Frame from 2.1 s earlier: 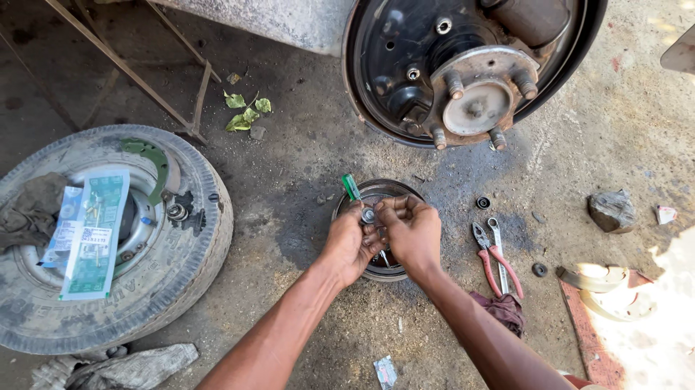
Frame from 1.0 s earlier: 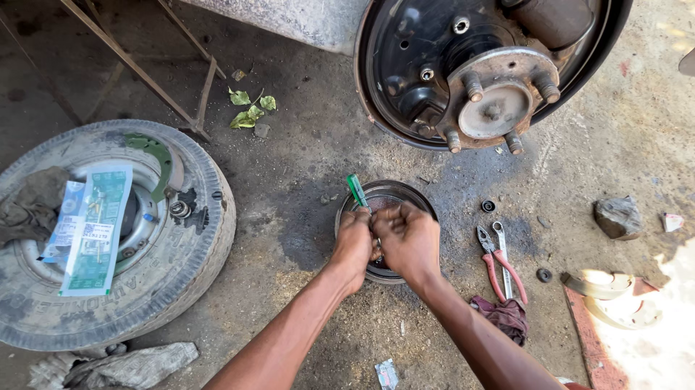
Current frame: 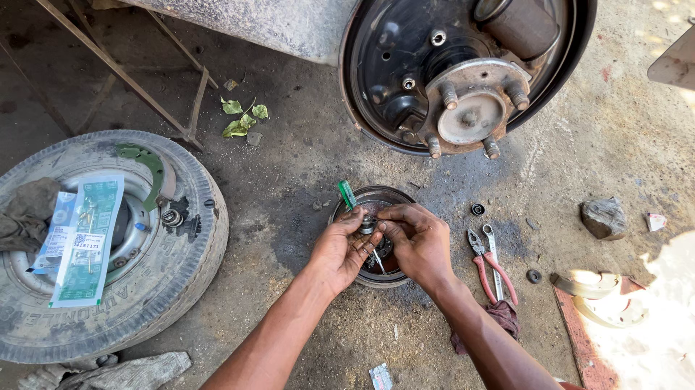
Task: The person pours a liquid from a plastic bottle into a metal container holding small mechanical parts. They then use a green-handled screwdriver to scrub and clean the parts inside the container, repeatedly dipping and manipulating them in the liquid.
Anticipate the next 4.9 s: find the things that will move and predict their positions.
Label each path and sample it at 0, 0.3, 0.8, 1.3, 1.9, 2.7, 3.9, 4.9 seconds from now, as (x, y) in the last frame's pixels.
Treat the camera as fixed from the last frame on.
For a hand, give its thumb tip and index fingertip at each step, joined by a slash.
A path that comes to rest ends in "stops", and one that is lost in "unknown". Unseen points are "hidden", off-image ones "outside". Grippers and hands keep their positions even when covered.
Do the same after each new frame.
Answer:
small metal piston with black rubber seal: (367, 224) (374, 227) (374, 225) (378, 225) (383, 221) stops
left hand: (357, 213)/(365, 213) (363, 220)/(373, 222) (365, 217)/(372, 217) (366, 215)/(378, 214) (375, 209)/(385, 209) stops
right hand: (384, 225)/(382, 214) (398, 218)/(384, 217) (393, 223)/(385, 225) (400, 214)/(389, 209) (401, 209)/(396, 203) (407, 206)/(390, 199) (409, 213)/(398, 208) (415, 218)/(391, 214)

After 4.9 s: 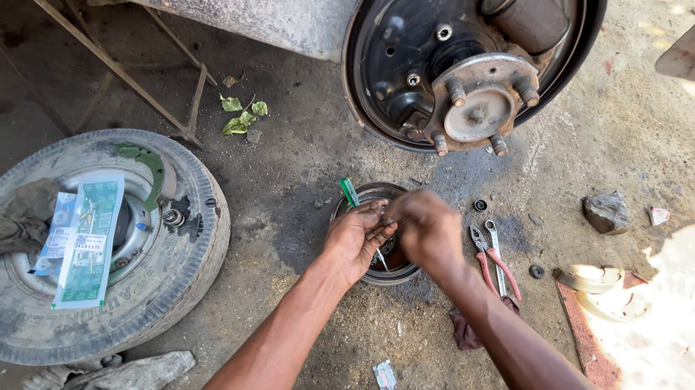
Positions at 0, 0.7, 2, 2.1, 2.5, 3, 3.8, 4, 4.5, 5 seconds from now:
small metal piston with black rubber seal: (387, 220) (387, 218) (389, 221) (390, 221) hidden hidden hidden hidden (382, 217) (373, 216)
left hand: (376, 212)/(384, 206) (378, 211)/(384, 209) (389, 221)/(391, 213) (387, 221)/(390, 214) (377, 223)/(381, 217) (368, 214)/(373, 209) (380, 214)/(383, 213) (381, 215)/(384, 214) (374, 207)/(380, 206) (363, 210)/(371, 207)
right hand: (416, 217)/(392, 214) (415, 213)/(400, 207) (403, 204)/(401, 209) (402, 199)/(398, 202) (397, 210)/(393, 209) (387, 214)/(379, 216) (388, 197)/(387, 209) (388, 197)/(386, 206) (391, 196)/(386, 205) (391, 213)/(384, 213)

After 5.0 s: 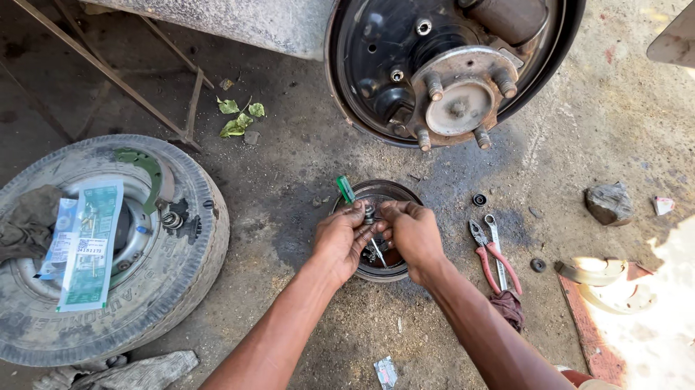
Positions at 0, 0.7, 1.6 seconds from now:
small metal piston with black rubber seal: (368, 213) (373, 229) (374, 228)
left hand: (359, 208)/(367, 205) (367, 224)/(372, 223) (366, 222)/(373, 221)

